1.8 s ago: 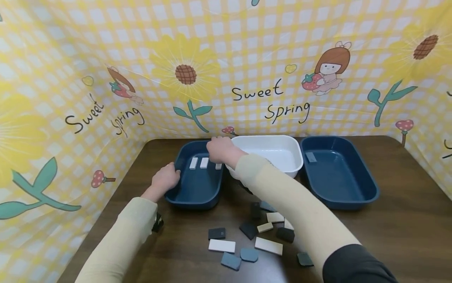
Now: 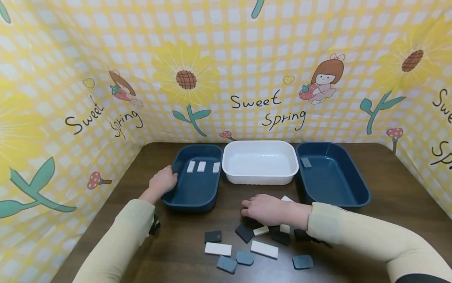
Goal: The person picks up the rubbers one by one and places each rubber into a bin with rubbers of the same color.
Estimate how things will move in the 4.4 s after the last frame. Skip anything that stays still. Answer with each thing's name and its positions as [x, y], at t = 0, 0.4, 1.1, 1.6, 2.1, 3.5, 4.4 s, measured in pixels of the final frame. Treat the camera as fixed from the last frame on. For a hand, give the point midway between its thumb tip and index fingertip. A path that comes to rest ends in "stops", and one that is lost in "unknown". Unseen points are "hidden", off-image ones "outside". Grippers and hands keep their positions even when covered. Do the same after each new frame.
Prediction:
black rubber: [250, 216] [249, 214] [251, 178] [248, 156] [242, 160] [234, 168] [235, 168]
left hand: [167, 172] [168, 172] [173, 158] [212, 168] [220, 173] stops
right hand: [240, 216] [240, 213] [242, 179] [240, 159] [236, 161] [229, 167] [245, 157]

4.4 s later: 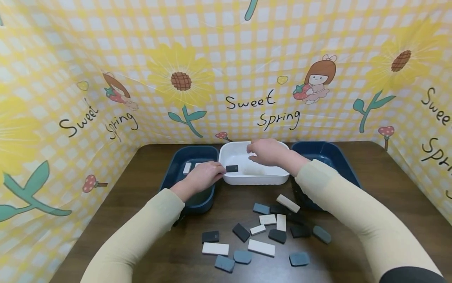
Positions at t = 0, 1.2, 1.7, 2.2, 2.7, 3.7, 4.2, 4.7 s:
black rubber: [242, 232] [242, 232] [240, 232] [239, 231] [240, 209] [248, 156] [246, 162] [247, 163]
right hand: [241, 157] [233, 224] [228, 232] [227, 231] [231, 209] [243, 159] stops

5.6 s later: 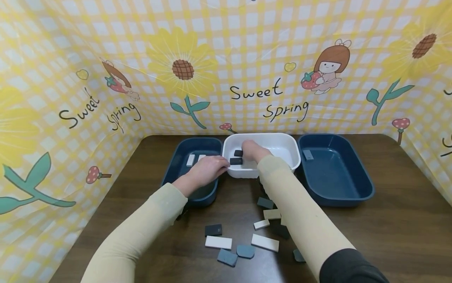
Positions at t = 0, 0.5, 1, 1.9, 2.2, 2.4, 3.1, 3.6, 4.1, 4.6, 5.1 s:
black rubber: [213, 230] [213, 230] [213, 230] [213, 230] [213, 230] [213, 230] [211, 230] [210, 231] [211, 231] [218, 222] [242, 205]
right hand: [237, 153] [236, 151] [241, 141] [244, 185] [234, 207] [222, 223] [201, 231] [203, 227] [204, 225] [211, 221] [234, 204]

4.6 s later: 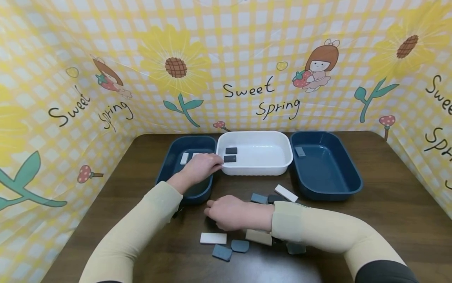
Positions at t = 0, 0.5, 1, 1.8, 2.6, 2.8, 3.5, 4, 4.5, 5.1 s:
black rubber: [213, 219] [236, 202] [251, 159] [247, 163] hidden hidden hidden hidden hidden hidden
right hand: [205, 218] [228, 201] [244, 162] [241, 163] [234, 164] [233, 165] [235, 165] [236, 164] [239, 156] [236, 173]

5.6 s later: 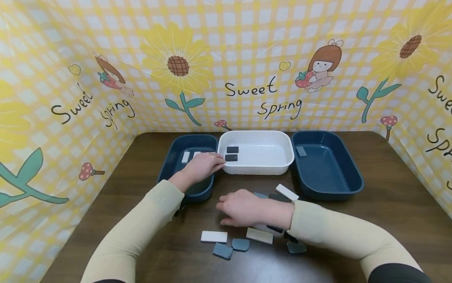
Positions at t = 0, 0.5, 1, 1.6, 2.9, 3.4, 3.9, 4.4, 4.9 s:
long white rubber: [214, 237] [214, 237] [210, 238] [223, 216] [239, 183] [206, 165] [193, 175] [191, 176] [189, 178]
left hand: [219, 166] [219, 166] [219, 166] [219, 166] [168, 149] [160, 161] stops
right hand: [214, 217] [201, 233] [200, 236] [216, 215] [230, 183] [197, 164] [186, 172] [184, 174] [184, 177]

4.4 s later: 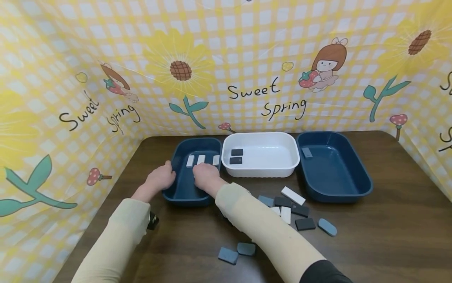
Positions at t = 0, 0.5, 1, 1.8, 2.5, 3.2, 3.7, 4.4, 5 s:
long white rubber: [196, 180] [194, 181] [188, 181] [185, 179] stops
blue-grey rubber: [266, 200] [266, 200] [266, 200] [266, 200] [266, 200] [266, 200] [264, 201] [261, 201] [265, 190]
right hand: [189, 177] [189, 181] [183, 181] [182, 180] [185, 174] [217, 166] [243, 196] [252, 200] [256, 193]

